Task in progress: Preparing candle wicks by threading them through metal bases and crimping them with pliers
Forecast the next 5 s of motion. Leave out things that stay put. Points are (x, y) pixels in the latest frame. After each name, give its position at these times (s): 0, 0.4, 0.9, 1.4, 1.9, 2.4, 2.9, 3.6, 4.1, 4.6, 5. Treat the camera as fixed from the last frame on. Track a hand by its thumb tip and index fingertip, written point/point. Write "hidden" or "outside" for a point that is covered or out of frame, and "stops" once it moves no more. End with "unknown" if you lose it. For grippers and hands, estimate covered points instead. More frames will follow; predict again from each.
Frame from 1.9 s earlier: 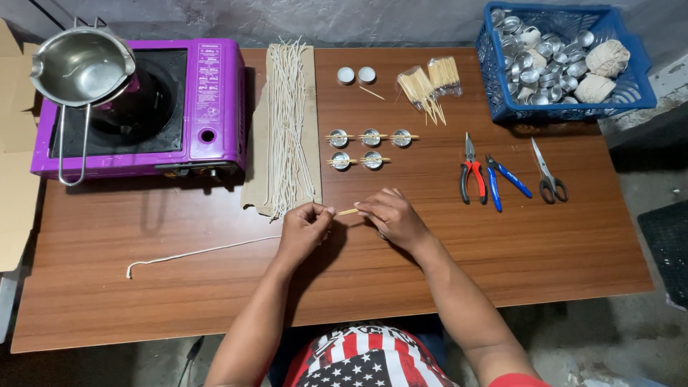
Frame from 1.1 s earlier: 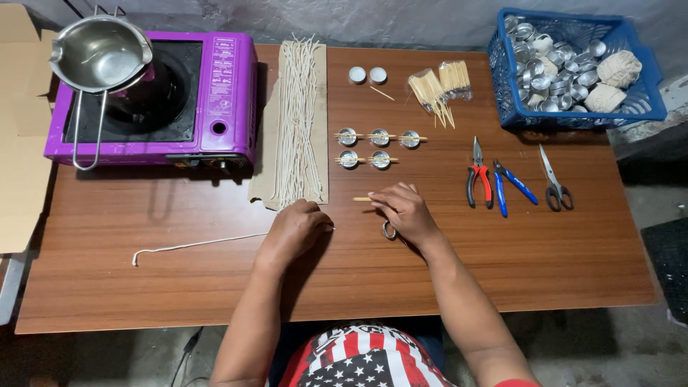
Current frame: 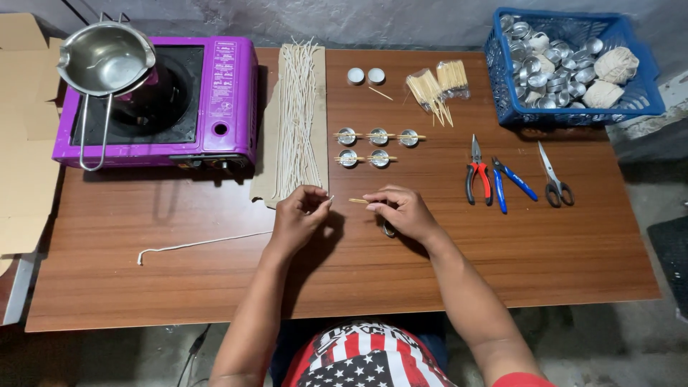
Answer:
pair of wooden toothpicks (wick holder): (363, 201) (363, 195) (362, 204) (362, 210) (362, 214) stops
short white wick piece: (330, 199) (338, 194) (348, 205) (351, 210) (351, 214) (352, 218) hidden hidden hidden hidden (352, 217)
left hand: (328, 203)/(324, 195) (334, 199)/(335, 192) (346, 208)/(343, 200) (349, 213)/(344, 204) (348, 217)/(343, 206) (349, 222)/(343, 210) (348, 218)/(340, 210) (349, 220)/(335, 214) stops
right hand: (369, 208)/(365, 200) (370, 198)/(366, 189) (371, 208)/(367, 199) (373, 212)/(368, 205) (372, 218)/(367, 210) (371, 223)/(367, 215) (369, 214)/(365, 205) (370, 217)/(367, 207) (369, 213)/(366, 202) (368, 213)/(372, 203) (366, 213)/(376, 203)

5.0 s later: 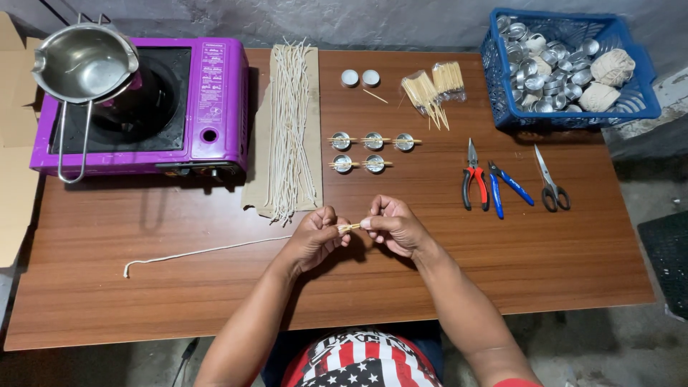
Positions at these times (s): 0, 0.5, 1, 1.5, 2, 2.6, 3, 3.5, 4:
left hand: (345, 230)/(327, 222) (346, 231)/(326, 223) (346, 230)/(327, 223) (348, 230)/(327, 224) (348, 231)/(327, 223) (348, 231)/(327, 224) (348, 231)/(332, 223) (348, 223)/(347, 210) (342, 218)/(343, 218)

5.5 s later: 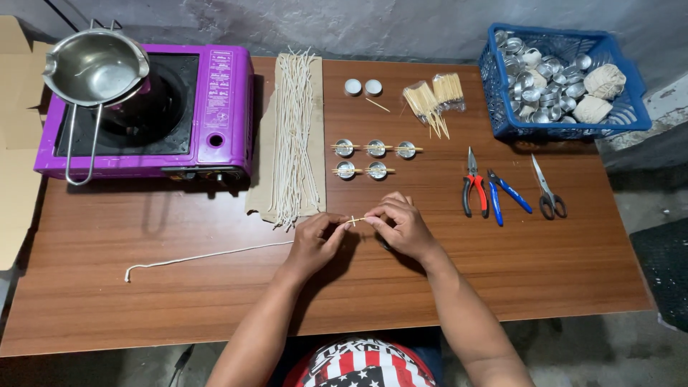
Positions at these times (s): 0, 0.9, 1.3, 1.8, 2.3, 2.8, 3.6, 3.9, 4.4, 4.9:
aluminum tealight cup: hidden hidden hidden hidden hidden hidden hidden (468, 117) (373, 206) (362, 219)
left hand: (346, 225)/(348, 221) (347, 226)/(349, 221) (340, 223)/(341, 219) (338, 224)/(339, 224) (346, 231)/(345, 232) (346, 229)/(346, 232) (342, 227)/(341, 230) (339, 221)/(338, 222) (338, 219)/(338, 217) (334, 218)/(334, 219)
right hand: (368, 220)/(368, 218) (370, 219)/(368, 217) (373, 220)/(372, 218) (447, 163)/(445, 159) (548, 86)/(545, 86) (536, 74)/(533, 71) (546, 54)/(543, 52) (477, 117)/(475, 105) (377, 202)/(374, 195) (368, 209)/(364, 202)

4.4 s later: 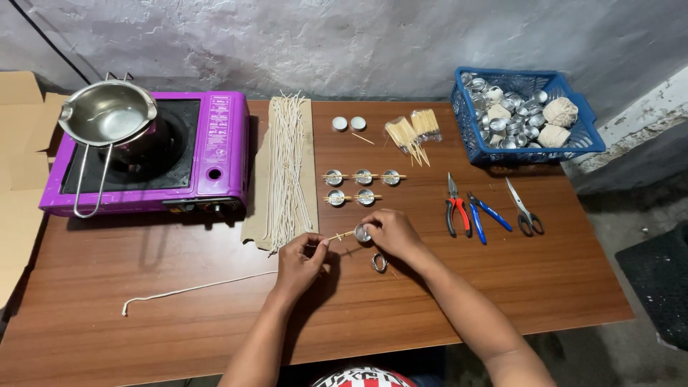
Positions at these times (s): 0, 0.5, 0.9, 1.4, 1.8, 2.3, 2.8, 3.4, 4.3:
pair of wooden toothpicks (wick holder): (341, 235) (340, 237) (346, 240) (350, 242) (353, 242) (352, 243) (351, 243) (384, 217) (394, 198)
short white wick piece: (340, 236) (341, 238) (347, 241) (350, 242) (351, 242) (350, 244) (351, 243) (384, 217) (394, 198)
aluminum tealight cup: (363, 232) (353, 244) (351, 243) (351, 243) (351, 243) (351, 243) (351, 243) (384, 217) (394, 198)
left hand: (330, 244)/(330, 242) (326, 244)/(327, 245) (333, 244)/(333, 248) (337, 248)/(338, 251) (327, 243)/(326, 239) (330, 256)/(327, 251) stops
right hand: (367, 227)/(363, 221) (358, 234)/(355, 228) (357, 241)/(354, 236) (360, 242)/(358, 239) (364, 241)/(362, 239) (362, 244)/(360, 241) (352, 260)/(352, 233) (385, 230)/(384, 208) (394, 209)/(393, 188)

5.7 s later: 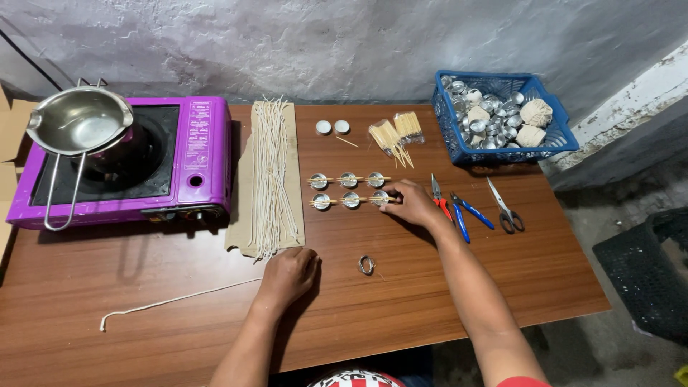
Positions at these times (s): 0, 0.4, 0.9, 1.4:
left hand: (316, 263)/(313, 260) (301, 255)/(299, 253) (285, 276)/(281, 269) (281, 272)/(278, 274)
right hand: (383, 210)/(384, 188) (398, 216)/(398, 197) (401, 232)/(399, 226) (401, 231)/(399, 226)

